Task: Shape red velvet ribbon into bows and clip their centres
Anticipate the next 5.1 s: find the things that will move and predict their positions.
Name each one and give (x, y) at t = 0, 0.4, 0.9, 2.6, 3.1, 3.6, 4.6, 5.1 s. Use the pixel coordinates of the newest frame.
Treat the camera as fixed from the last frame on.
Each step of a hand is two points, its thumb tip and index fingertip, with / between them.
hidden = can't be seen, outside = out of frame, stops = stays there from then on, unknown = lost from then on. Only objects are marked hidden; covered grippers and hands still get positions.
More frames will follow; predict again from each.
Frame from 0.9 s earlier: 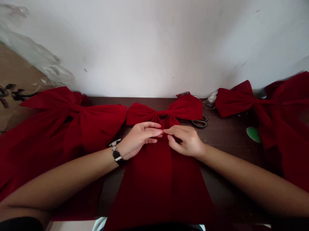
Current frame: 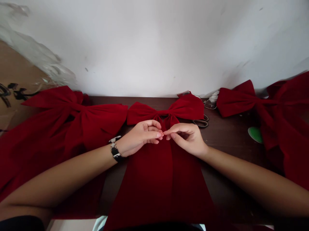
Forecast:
small red tie piece: (163, 133) (165, 134) (165, 132) hidden hidden hidden (163, 118) (163, 117)
left hand: (164, 135)/(160, 129) (165, 136)/(160, 131) (165, 133)/(160, 130) (163, 143)/(166, 146) (163, 143)/(165, 146) (162, 140)/(165, 141) (160, 118)/(163, 120) (160, 120)/(160, 119)

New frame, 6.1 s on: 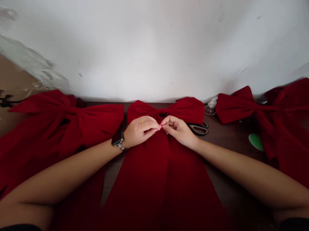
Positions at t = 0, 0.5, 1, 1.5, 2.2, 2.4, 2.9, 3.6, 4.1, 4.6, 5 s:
left hand: (158, 128)/(161, 130) (158, 126)/(159, 127) (159, 127)/(160, 128) (159, 129)/(161, 130) (157, 124)/(159, 124) (158, 124)/(157, 120) (160, 126)/(157, 124) (157, 126)/(153, 120) (158, 127)/(154, 122) (161, 132)/(155, 128) (161, 132)/(155, 127)
right hand: (162, 125)/(162, 126) (164, 124)/(164, 126) (164, 123)/(164, 122) (162, 126)/(160, 124) (164, 125)/(164, 127) (164, 127)/(164, 128) (164, 130)/(160, 129) (164, 135)/(155, 123) (170, 125)/(167, 113) (162, 135)/(161, 122) (160, 133)/(161, 129)

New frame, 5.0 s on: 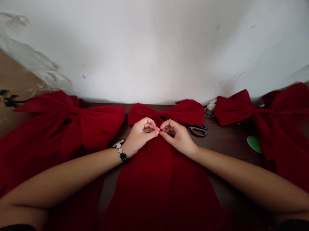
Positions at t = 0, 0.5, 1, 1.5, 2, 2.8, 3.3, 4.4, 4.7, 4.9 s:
left hand: (161, 132)/(155, 128) (161, 134)/(156, 127) (160, 131)/(161, 128) (162, 131)/(161, 130) (162, 131)/(161, 132) (162, 131)/(160, 131) (163, 132)/(161, 133) stops
right hand: (160, 133)/(161, 130) (162, 132)/(162, 133) (163, 128)/(164, 129) (162, 129)/(163, 130) (162, 129)/(163, 130) (165, 130)/(166, 131) (162, 131)/(164, 132) (165, 134)/(163, 123) (164, 134)/(163, 127) (164, 133)/(162, 126)

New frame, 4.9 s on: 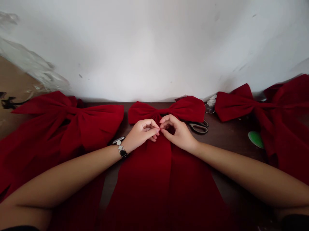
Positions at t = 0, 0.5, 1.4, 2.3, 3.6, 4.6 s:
left hand: (161, 130)/(158, 132) (157, 130)/(155, 131) (157, 127)/(155, 131) (153, 125)/(153, 128) (153, 125)/(156, 122) (161, 130)/(158, 133)
right hand: (164, 131)/(161, 124) (165, 127)/(168, 125) (162, 130)/(161, 129) (162, 129)/(162, 129) (162, 128)/(162, 129) (164, 127)/(159, 129)

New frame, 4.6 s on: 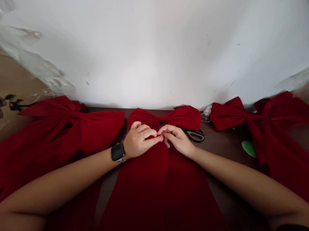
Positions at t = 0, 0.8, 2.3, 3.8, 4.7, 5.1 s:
right hand: (163, 134)/(159, 135) (160, 134)/(160, 140) (156, 145)/(155, 139) (160, 135)/(162, 143) (162, 132)/(164, 140) (162, 135)/(159, 139)

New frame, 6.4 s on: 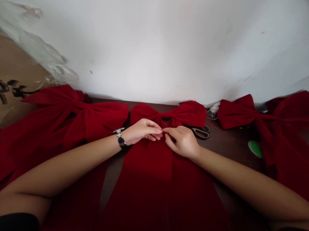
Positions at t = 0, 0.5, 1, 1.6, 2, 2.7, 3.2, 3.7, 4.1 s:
right hand: (167, 134)/(163, 134) (167, 129)/(166, 123) (164, 134)/(166, 135) stops

